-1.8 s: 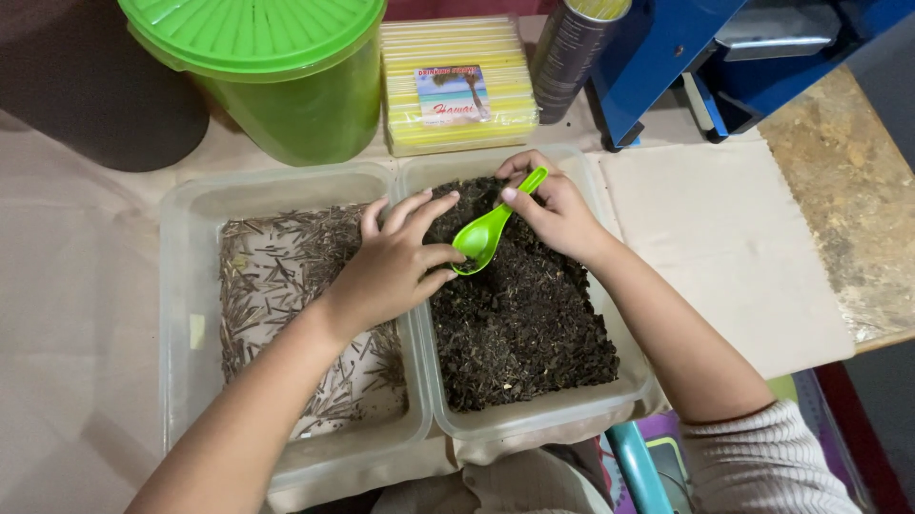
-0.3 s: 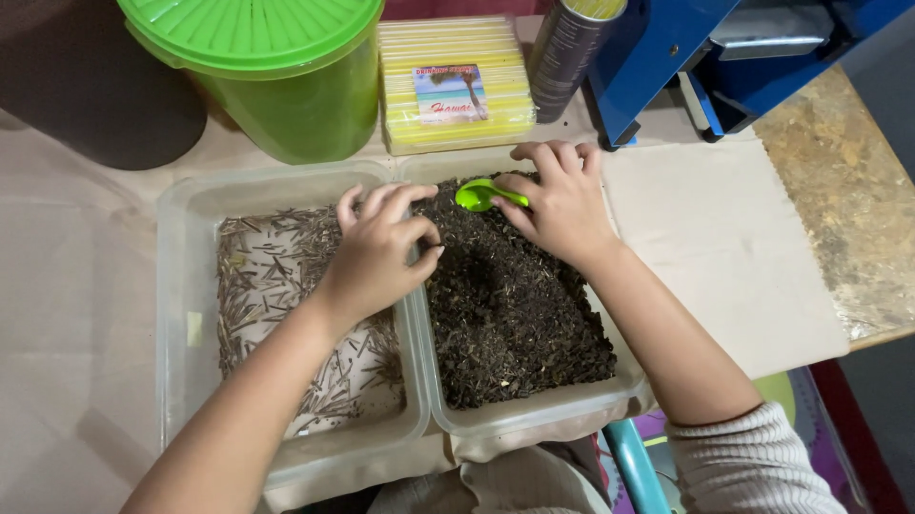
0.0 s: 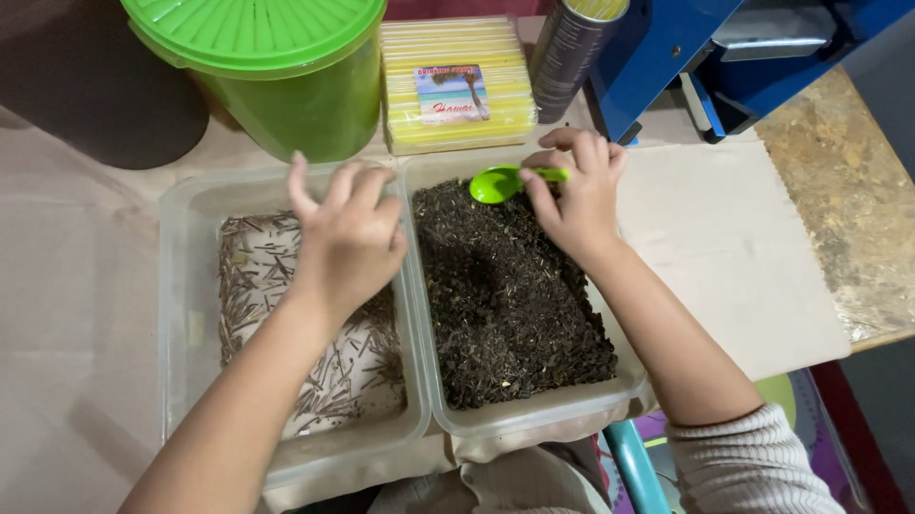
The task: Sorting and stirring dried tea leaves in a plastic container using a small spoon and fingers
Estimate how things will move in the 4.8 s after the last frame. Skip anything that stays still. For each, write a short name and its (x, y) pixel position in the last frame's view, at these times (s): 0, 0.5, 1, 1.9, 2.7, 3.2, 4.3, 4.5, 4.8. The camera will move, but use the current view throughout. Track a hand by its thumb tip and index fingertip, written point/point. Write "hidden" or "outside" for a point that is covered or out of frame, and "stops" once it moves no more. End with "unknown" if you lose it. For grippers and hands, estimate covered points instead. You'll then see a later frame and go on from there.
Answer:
small green plastic spoon: (512, 180) (529, 203) (521, 200) (511, 205) (530, 233) (525, 236) (568, 183) (567, 199) (568, 219)
left hand: (396, 223)/(399, 218) (428, 231)/(416, 209) (439, 261)/(432, 234) (434, 258)/(445, 242) (426, 262)/(438, 207) (427, 258)/(447, 209) (447, 264)/(457, 222) (449, 272)/(462, 229) (452, 274)/(467, 233)
right hand: (521, 166)/(531, 167) (526, 171)/(546, 179) (521, 175)/(535, 179) (510, 183)/(528, 180) (529, 239)/(545, 228) (527, 238)/(542, 228) (571, 182)/(582, 169) (578, 195)/(589, 184) (572, 201)/(585, 192)

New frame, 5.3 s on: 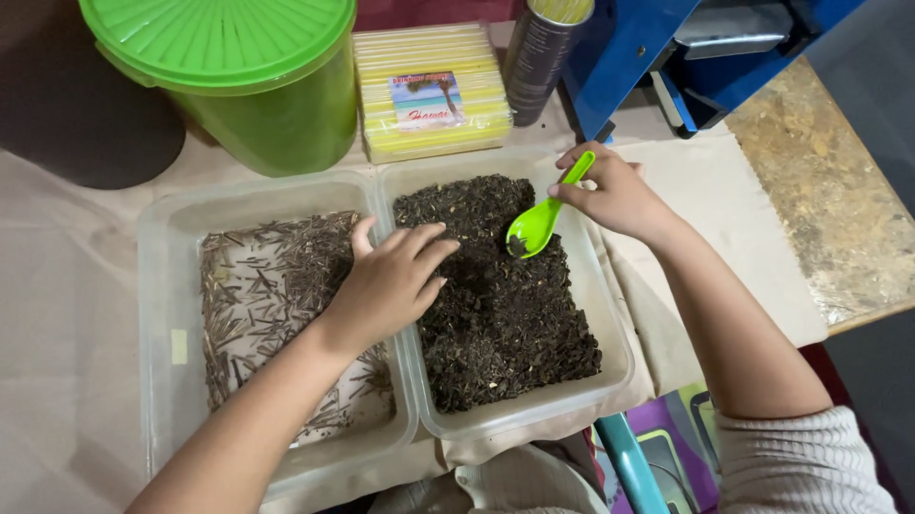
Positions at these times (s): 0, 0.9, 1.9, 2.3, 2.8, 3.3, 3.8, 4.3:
small green plastic spoon: (548, 210) (499, 231) (488, 248) (474, 226) (473, 240) (464, 245) (470, 244) (488, 249)
left hand: (439, 276)/(456, 246) (453, 283)/(456, 278) (454, 304)/(458, 299) (448, 282)/(446, 279) (453, 289)/(452, 285) (438, 262)/(428, 268) (326, 277)/(321, 274) (438, 275)/(413, 210)
right hand: (559, 189)/(563, 195) (507, 213)/(505, 215) (491, 231)/(491, 234) (481, 231)/(481, 214) (475, 249)/(469, 232) (470, 252)/(471, 234) (471, 250)/(471, 236) (491, 259)/(491, 242)

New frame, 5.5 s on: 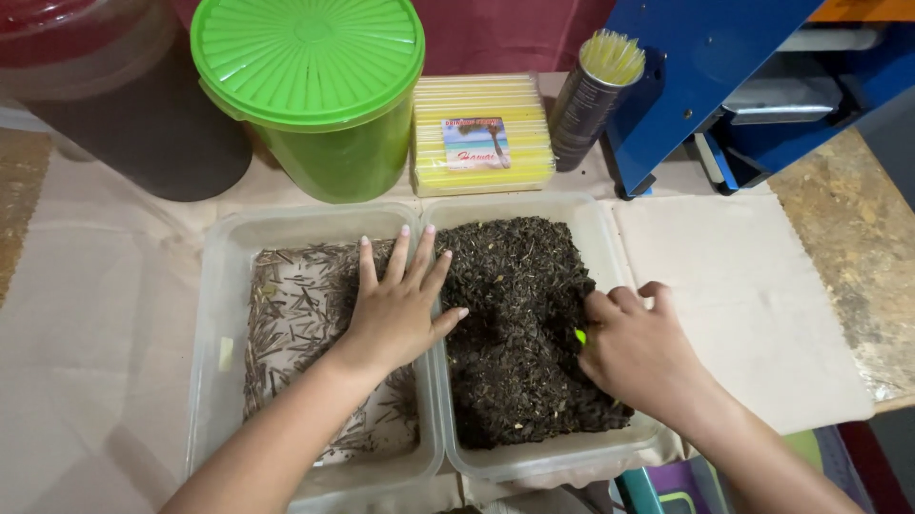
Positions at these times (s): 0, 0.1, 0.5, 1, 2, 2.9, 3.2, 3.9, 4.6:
small green plastic spoon: (582, 338) (584, 354) (563, 266) (576, 280) (495, 344) (542, 324) (604, 236) (568, 232) (561, 237)
left hand: (465, 312)/(446, 258) (466, 312)/(447, 260) (471, 317)/(462, 267) (473, 318)/(455, 269) (448, 341)/(442, 285) (451, 348)/(435, 286) (459, 341)/(442, 282) (494, 303)/(483, 260) (527, 303)/(516, 253)
right hand: (581, 352)/(603, 344) (568, 346)/(591, 348) (570, 272)/(572, 259) (591, 287)/(587, 275) (521, 363)/(494, 365) (592, 320)/(553, 332) (613, 251)/(590, 233) (586, 233)/(590, 229) (584, 238)/(578, 239)

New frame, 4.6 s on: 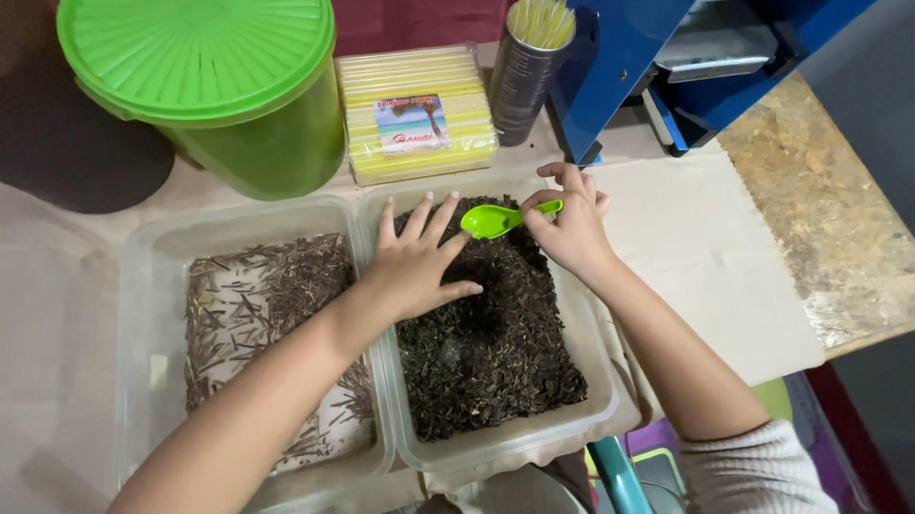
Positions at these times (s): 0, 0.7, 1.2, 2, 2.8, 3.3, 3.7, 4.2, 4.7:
small green plastic spoon: (509, 218) (505, 224) (507, 227) (476, 265) (538, 257) (540, 315) (497, 267) (464, 323) (506, 282)
left hand: (477, 291)/(463, 240) (468, 301)/(456, 249) (452, 290)/(456, 235) (432, 315)/(427, 303) (307, 323)/(307, 295) (408, 355)/(386, 311) (396, 319)/(384, 279) (399, 337)/(381, 281) (402, 335)/(385, 276)
right hand: (532, 217)/(526, 219) (524, 223)/(520, 222) (529, 216)/(519, 219) (497, 252)/(486, 249) (543, 276)/(547, 262) (525, 304)/(541, 298) (496, 280)/(498, 255) (508, 326)/(471, 343) (522, 298)/(509, 283)

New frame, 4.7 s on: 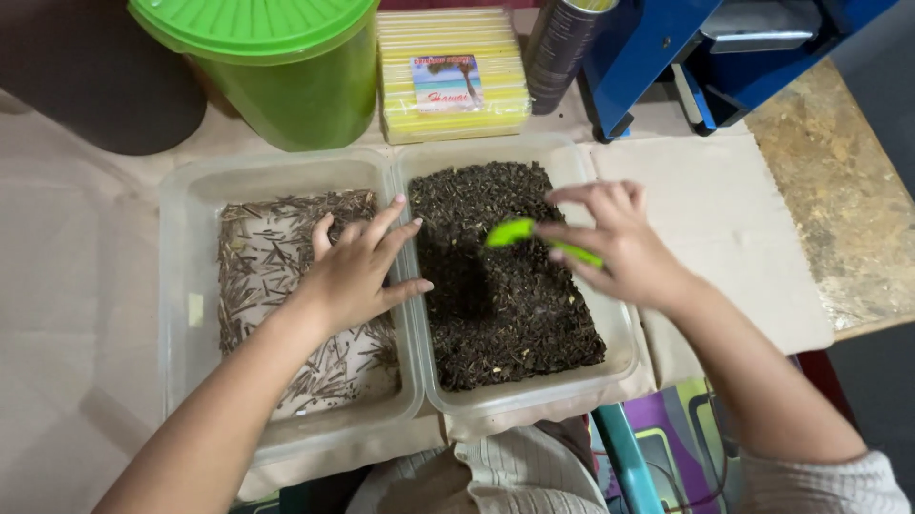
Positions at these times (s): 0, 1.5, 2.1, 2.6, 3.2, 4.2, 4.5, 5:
small green plastic spoon: (536, 236) (525, 333) (533, 261) (496, 292) (548, 207) (499, 209) (496, 280) (515, 228)
right hand: (551, 251)/(538, 237) (531, 331)/(550, 332) (529, 251)/(548, 271) (478, 295)/(510, 287) (558, 220)/(578, 212) (506, 220)/(520, 208) (510, 300)/(512, 275) (525, 242)/(536, 228)

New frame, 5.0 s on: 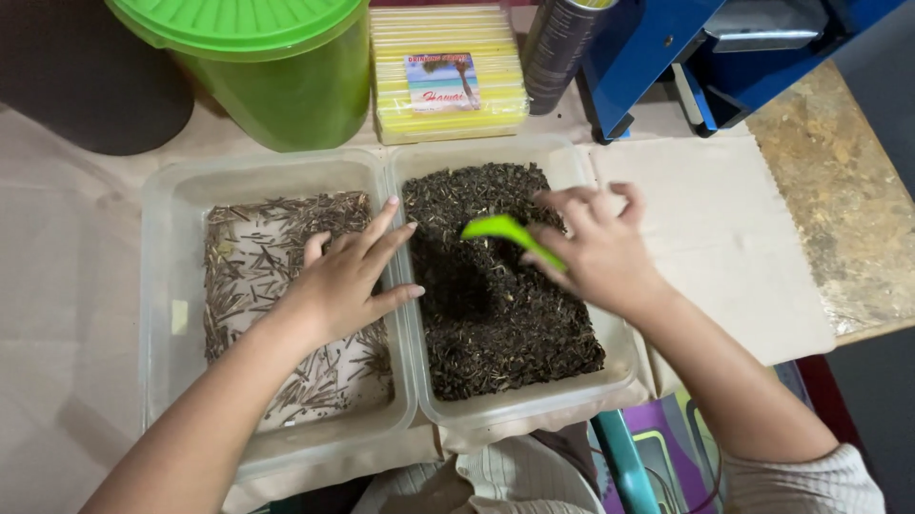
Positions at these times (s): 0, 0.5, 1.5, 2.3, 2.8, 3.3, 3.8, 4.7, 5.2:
small green plastic spoon: (513, 233) (517, 230) (499, 219) (493, 221) (507, 245) (518, 250) (564, 201) (563, 224) (555, 234)
left hand: (420, 290)/(411, 231) (422, 290)/(411, 233) (421, 286)/(413, 234) (421, 291)/(412, 240) (443, 286)/(449, 262) (440, 289)/(438, 283) (366, 242)/(366, 225) (426, 279)/(404, 207) (429, 281)/(409, 209)
right hand: (524, 247)/(535, 232) (535, 237)/(554, 240) (521, 216)/(524, 219) (517, 217)/(520, 223) (525, 231)/(529, 255) (545, 257)/(548, 264) (584, 211)/(583, 199) (583, 227)/(586, 222) (576, 237)/(574, 232)

